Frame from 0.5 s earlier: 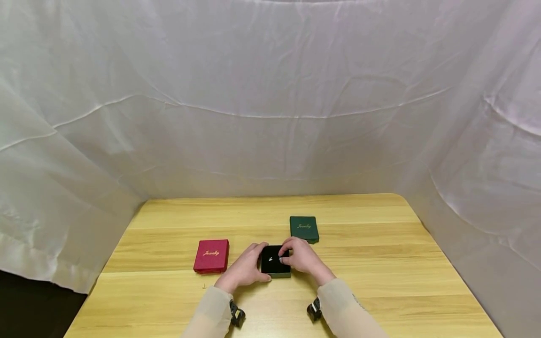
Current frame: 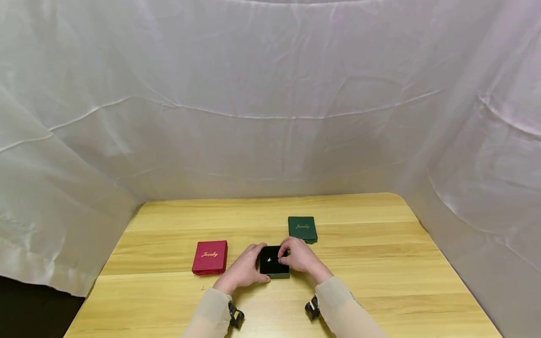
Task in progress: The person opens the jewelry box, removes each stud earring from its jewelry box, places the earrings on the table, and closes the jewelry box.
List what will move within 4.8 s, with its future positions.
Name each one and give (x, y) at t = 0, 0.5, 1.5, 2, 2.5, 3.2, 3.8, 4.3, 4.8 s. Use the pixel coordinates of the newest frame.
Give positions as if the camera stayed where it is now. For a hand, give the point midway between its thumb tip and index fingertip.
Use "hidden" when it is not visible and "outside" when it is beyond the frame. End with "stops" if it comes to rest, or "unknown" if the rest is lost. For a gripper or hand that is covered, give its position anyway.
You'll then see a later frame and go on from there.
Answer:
small stud earring: (279, 259) (279, 260) (294, 265) (307, 272) (317, 277) (320, 278) hidden hidden hidden
right hand: (281, 260) (281, 262) (294, 260) (310, 267) (319, 273) (322, 275) (312, 254) (283, 258) (274, 260)

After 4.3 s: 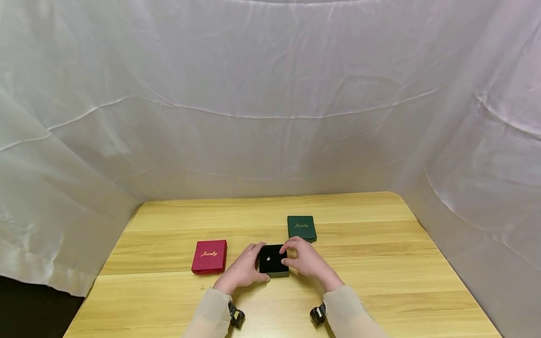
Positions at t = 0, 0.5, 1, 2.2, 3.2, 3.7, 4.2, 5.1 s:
small stud earring: (268, 258) (268, 258) (268, 258) (268, 259) (274, 258) (293, 253) (314, 262) (326, 276)
right hand: (283, 257) (273, 259) (271, 258) (270, 260) (277, 257) (295, 251) (317, 257) (329, 273)

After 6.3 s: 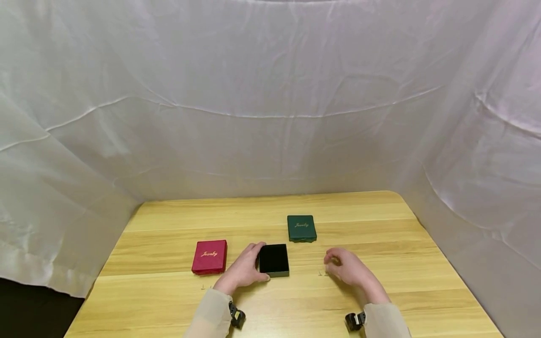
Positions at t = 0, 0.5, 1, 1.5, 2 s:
right hand: (327, 265) (319, 245) (314, 230) (309, 228) (306, 227)

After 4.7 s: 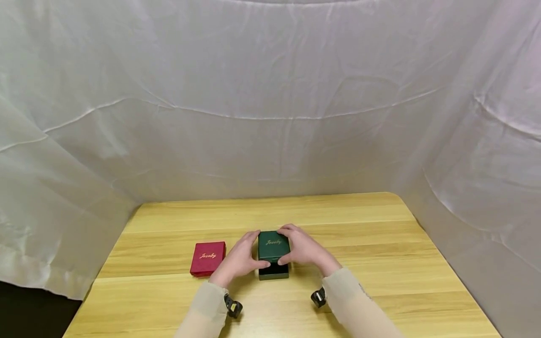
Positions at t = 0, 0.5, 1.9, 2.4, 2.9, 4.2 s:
green jewelry box lid: (274, 245) (274, 251) (273, 257) stops
left hand: (267, 246) (267, 251) (266, 258) stops
right hand: (278, 245) (279, 251) (278, 258) stops

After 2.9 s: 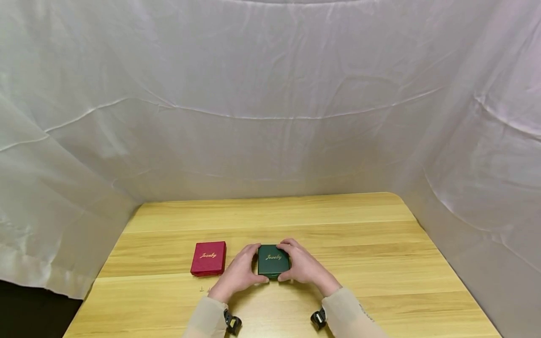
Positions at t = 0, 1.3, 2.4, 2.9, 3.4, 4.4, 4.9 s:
green jewelry box lid: (273, 260) (274, 260) (274, 260) (277, 258) (293, 254) (315, 252) (318, 252)
green jewelry box base with black insert: hidden hidden (274, 277) (277, 277) (294, 272) (316, 269) (319, 269)
left hand: (267, 261) (267, 259) (265, 256) (268, 254) (282, 252) (303, 254) (306, 254)
right hand: (278, 261) (278, 260) (283, 259) (287, 256) (302, 250) (324, 249) (327, 249)

